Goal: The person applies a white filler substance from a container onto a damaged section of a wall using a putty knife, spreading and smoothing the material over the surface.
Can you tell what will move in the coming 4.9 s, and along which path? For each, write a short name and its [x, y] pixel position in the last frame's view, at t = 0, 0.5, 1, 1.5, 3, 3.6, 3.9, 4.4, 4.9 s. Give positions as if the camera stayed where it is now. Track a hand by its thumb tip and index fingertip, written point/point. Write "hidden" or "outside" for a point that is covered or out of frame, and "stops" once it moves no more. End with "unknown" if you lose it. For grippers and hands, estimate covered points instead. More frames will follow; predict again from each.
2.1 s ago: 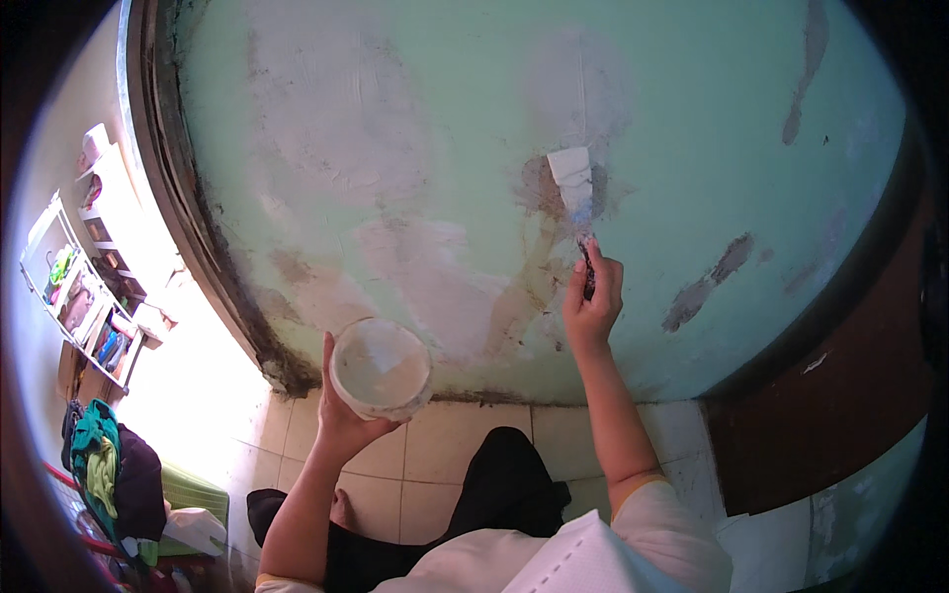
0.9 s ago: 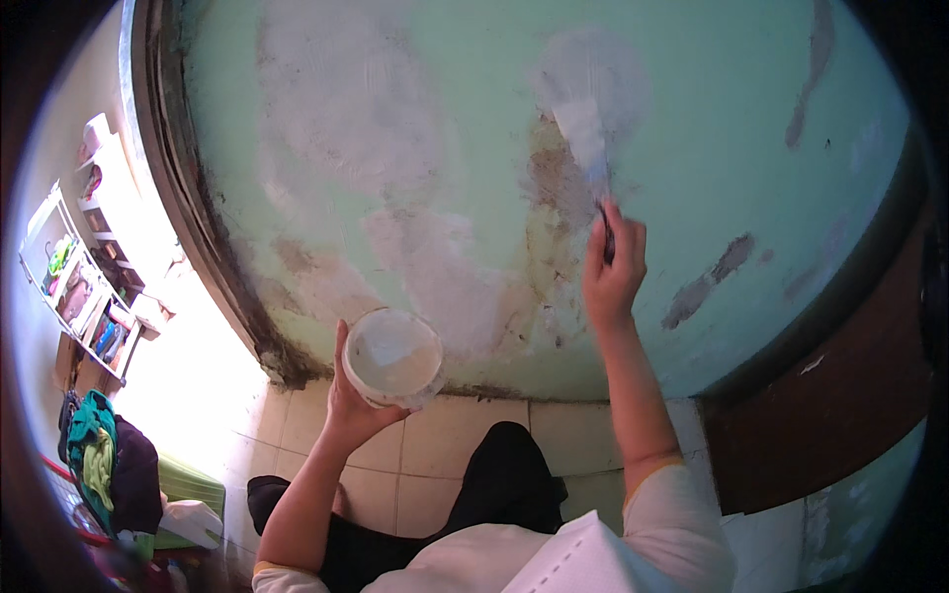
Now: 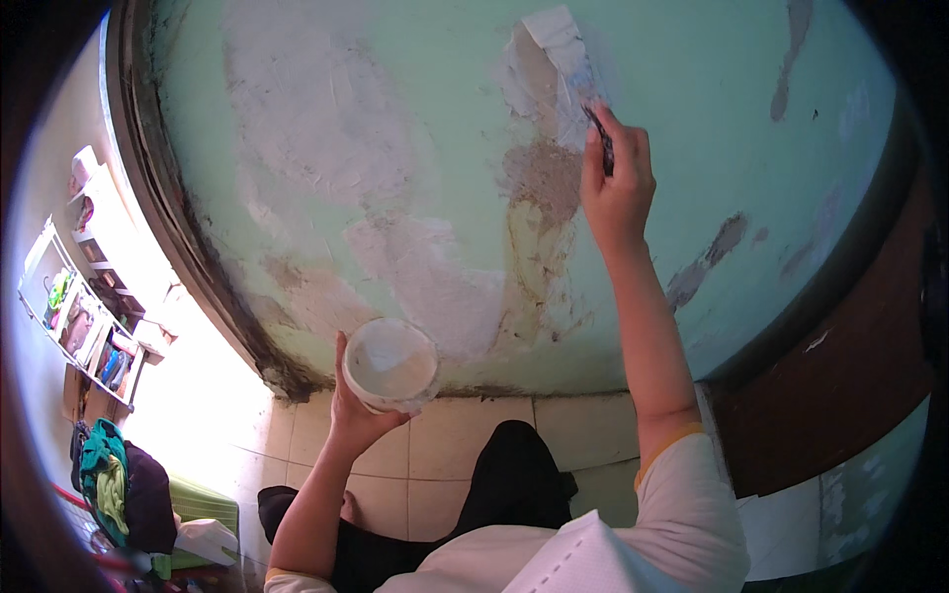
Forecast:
putty knife with dark handle: [581, 86] [589, 180] [587, 199] [557, 123] [632, 205] [566, 146] [567, 127] [598, 138] [641, 160]
right hand: [593, 139]/[599, 109] [598, 227]/[605, 204] [593, 237]/[597, 212] [576, 175]/[576, 146] [634, 248]/[644, 225] [611, 181]/[599, 180] [611, 151]/[604, 154] [639, 167]/[633, 170] [674, 191]/[668, 197]

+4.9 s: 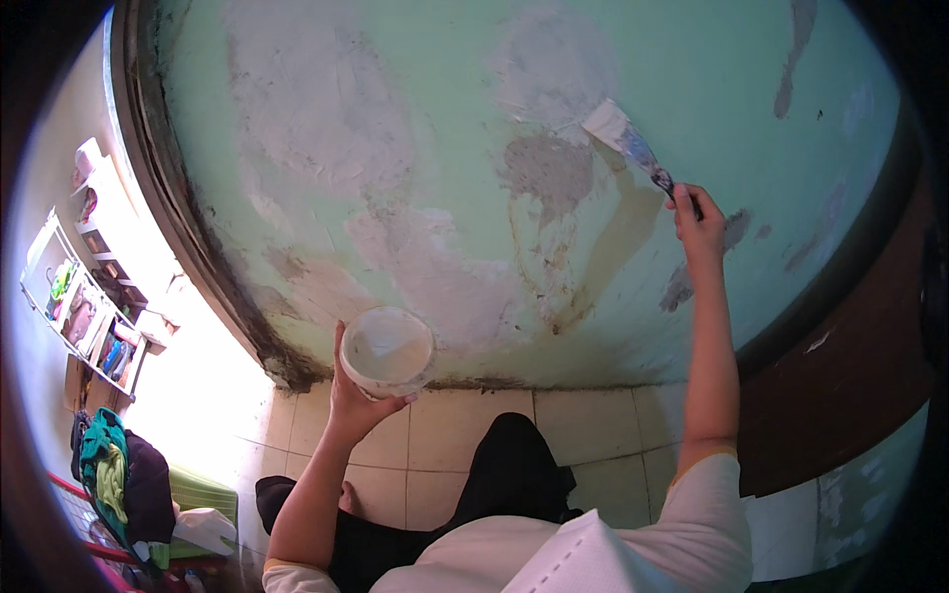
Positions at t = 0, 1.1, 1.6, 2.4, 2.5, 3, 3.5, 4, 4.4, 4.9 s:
translucent plastic tub of filler: [387, 353] [384, 348] [378, 350] [375, 350] [377, 351] [364, 353] [316, 384] [368, 393] [429, 377] [457, 362]
putty knife with dark handle: [642, 154] [550, 93] [618, 128] [603, 86] [572, 96] [590, 158] [611, 207] [583, 193] [610, 228] [608, 231]
left hand: [413, 398]/[337, 321] [411, 395]/[334, 319] [404, 393]/[331, 321] [403, 393]/[331, 323] [404, 395]/[331, 324] [397, 395]/[319, 329] [359, 424]/[278, 373] [400, 430]/[346, 385] [447, 420]/[394, 353] [464, 405]/[428, 329]
right hand: [674, 186]/[669, 192] [600, 127]/[596, 137] [650, 168]/[638, 173] [641, 132]/[628, 140] [617, 134]/[607, 144] [623, 201]/[614, 205] [625, 251]/[618, 246] [600, 240]/[608, 213] [616, 267]/[625, 243] [607, 270]/[618, 247]

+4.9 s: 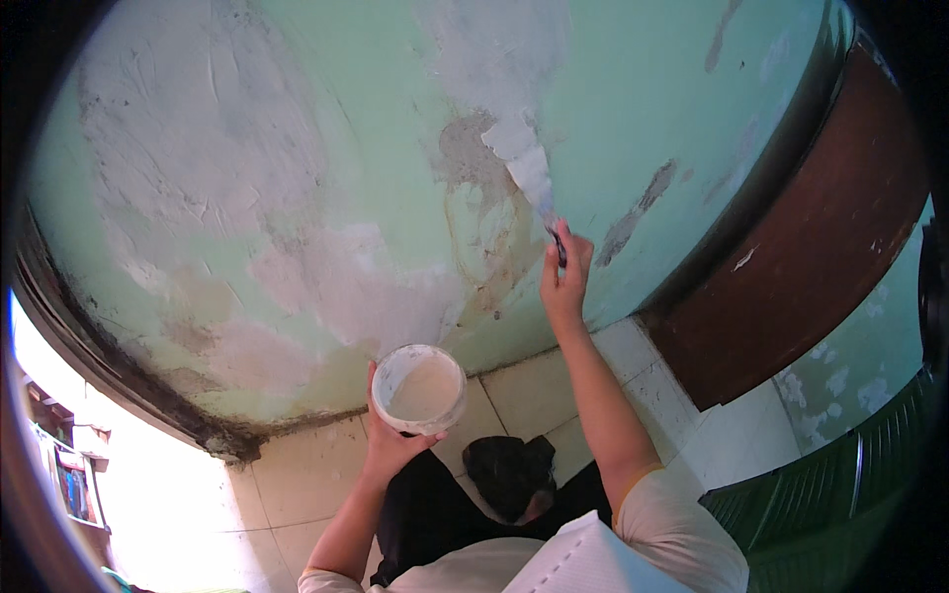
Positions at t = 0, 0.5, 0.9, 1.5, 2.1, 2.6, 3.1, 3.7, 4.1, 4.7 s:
translucent plastic tub of filler: [418, 390] [433, 348] [456, 308] [459, 358] [466, 361] [467, 347] [462, 344] [456, 334] [454, 327] [460, 313]
putty knife with dark handle: [543, 206] [535, 216] [533, 194] [531, 353] [527, 361] [529, 347] [523, 380] [501, 338] [499, 313] [528, 273]
left hand: [446, 434]/[372, 362] [456, 400]/[381, 308] [472, 372]/[400, 265] [462, 404]/[420, 315] [466, 397]/[432, 329] [472, 374]/[425, 332] [468, 367]/[417, 343] [468, 363]/[408, 325] [472, 363]/[393, 311] [478, 357]/[390, 289]
right hand: [549, 247]/[557, 221] [548, 258]/[556, 233] [540, 235]/[549, 213] [571, 348]/[560, 337] [552, 360]/[548, 351] [570, 358]/[559, 349] [558, 393]/[550, 381] [539, 340]/[528, 331] [554, 311]/[539, 305] [583, 291]/[570, 278]

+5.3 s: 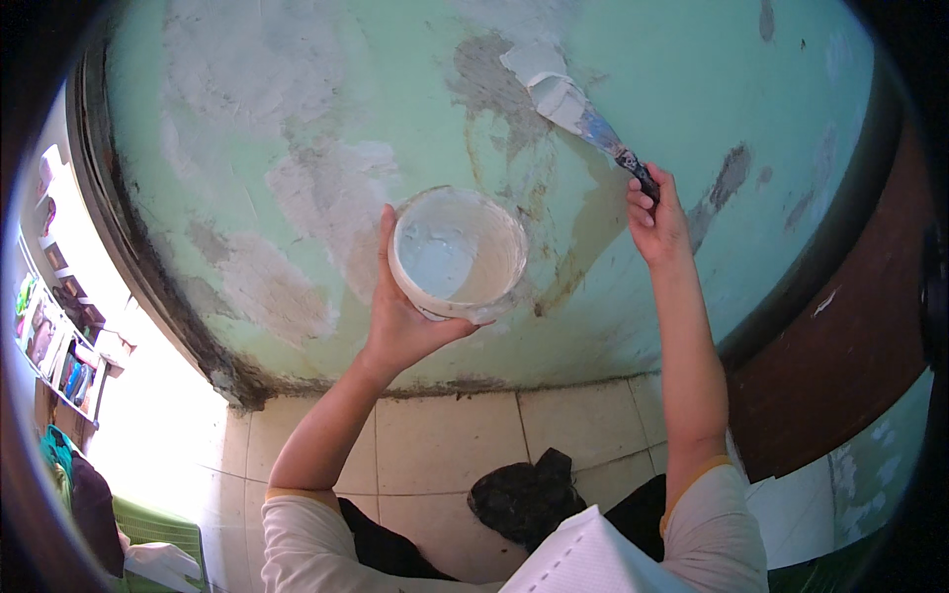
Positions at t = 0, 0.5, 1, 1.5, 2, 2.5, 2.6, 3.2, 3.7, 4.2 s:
translucent plastic tub of filler: [458, 254] [375, 171] [289, 157] [296, 169] [292, 178] [291, 178] [294, 179] [295, 178] [285, 181] [268, 183]
putty knife with dark handle: [602, 135] [597, 135] [605, 120] [599, 93] [589, 115] [558, 108] [556, 112] [576, 99] [600, 98] [585, 176]
left hand: [487, 325]/[387, 207] [424, 251]/[333, 156] [324, 212]/[249, 169] [334, 228]/[256, 173] [328, 228]/[259, 173] [329, 231]/[254, 168] [333, 236]/[250, 164] [336, 239]/[242, 160] [324, 232]/[251, 171] [305, 236]/[238, 183]
right hand: [654, 169]/[639, 168] [651, 176]/[638, 180] [652, 168]/[641, 175] [649, 140]/[634, 148] [639, 164]/[623, 168] [610, 154]/[595, 163] [611, 158]/[597, 168] [631, 146]/[614, 151] [649, 151]/[629, 160] [631, 234]/[612, 228]

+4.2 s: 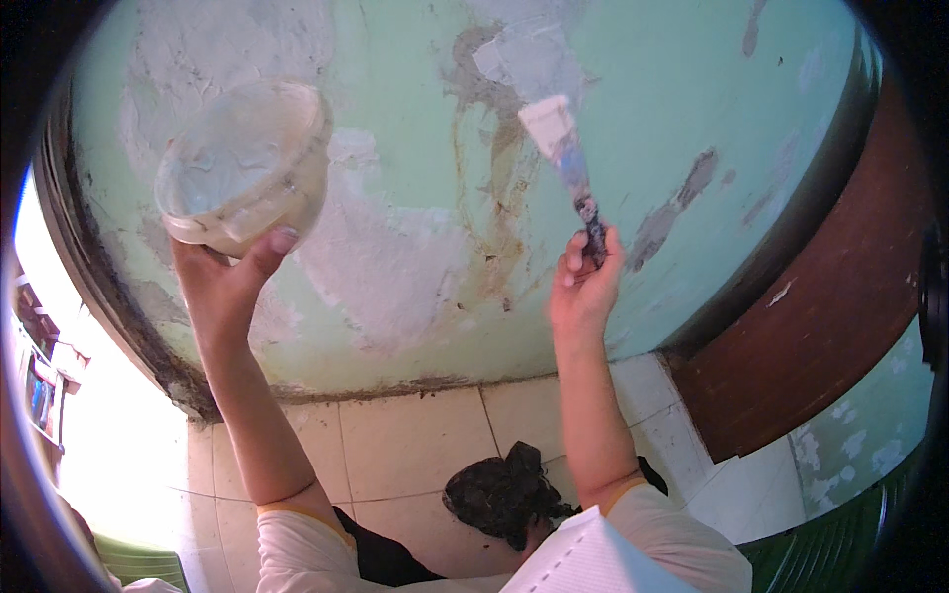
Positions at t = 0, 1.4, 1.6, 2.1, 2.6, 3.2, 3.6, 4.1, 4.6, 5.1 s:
translucent plastic tub of filler: [246, 168] [246, 164] [242, 168] [230, 163] [227, 165] [240, 166] [223, 170] [222, 172] [215, 171] [219, 165]
putty knife with dark handle: [574, 175] [539, 171] [560, 136] [549, 96] [530, 104] [524, 105] [546, 93] [559, 119] [530, 171] [542, 171]
left hand: [290, 230]/[209, 168] [288, 218]/[217, 162] [287, 216]/[217, 164] [273, 213]/[202, 163] [268, 214]/[202, 168] [284, 211]/[204, 151] [265, 207]/[201, 170] [261, 204]/[201, 167] [248, 201]/[190, 172] [257, 203]/[197, 165]
right hand: [617, 232]/[597, 227] [544, 223]/[561, 186] [557, 198]/[577, 161] [555, 175]/[563, 131] [537, 182]/[537, 135] [535, 188]/[534, 142] [550, 166]/[555, 123] [553, 189]/[564, 147] [526, 231]/[536, 187] [546, 227]/[552, 187]

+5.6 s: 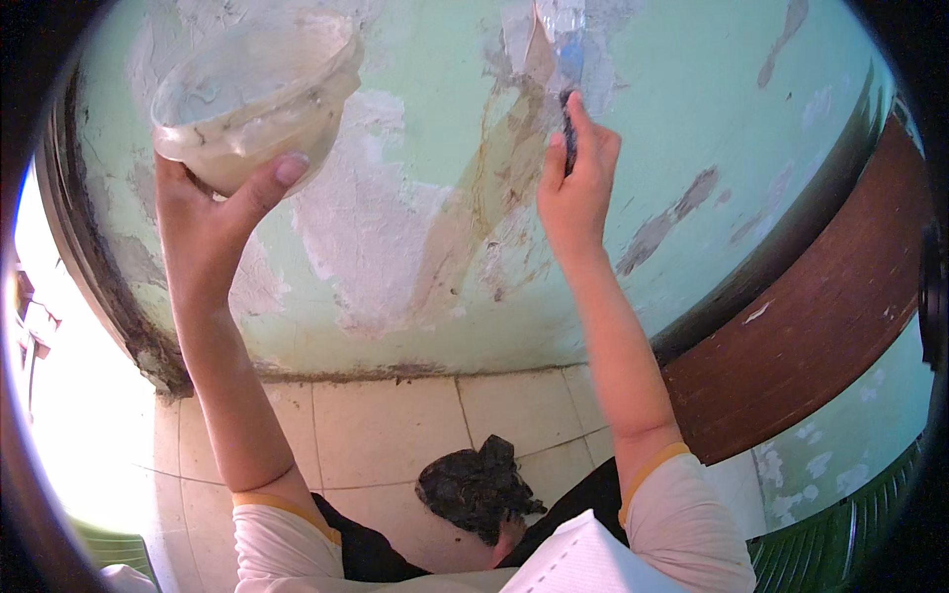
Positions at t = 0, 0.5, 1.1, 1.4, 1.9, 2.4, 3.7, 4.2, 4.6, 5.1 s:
translucent plastic tub of filler: [257, 105] [263, 107] [292, 110] [294, 107] [290, 109] [287, 107] [282, 107] [281, 108] [277, 114] [266, 108]
putty knife with dark handle: [569, 71] [604, 125] [631, 138] [563, 201] [541, 206] [533, 151] [528, 159] [546, 180] [585, 137] [607, 87]
left hand: [297, 154]/[218, 106] [303, 159]/[224, 109] [334, 171]/[248, 94] [336, 165]/[252, 94] [330, 165]/[252, 95] [329, 170]/[241, 71] [325, 162]/[244, 83] [325, 158]/[243, 100] [310, 150]/[242, 108] [299, 148]/[227, 110]
right hand: [558, 146]/[581, 102] [576, 189]/[603, 150] [597, 194]/[626, 159] [549, 255]/[573, 217] [526, 262]/[552, 222] [514, 219]/[539, 174] [523, 219]/[537, 175] [538, 237]/[554, 196] [562, 202]/[590, 161] [584, 152]/[613, 110]

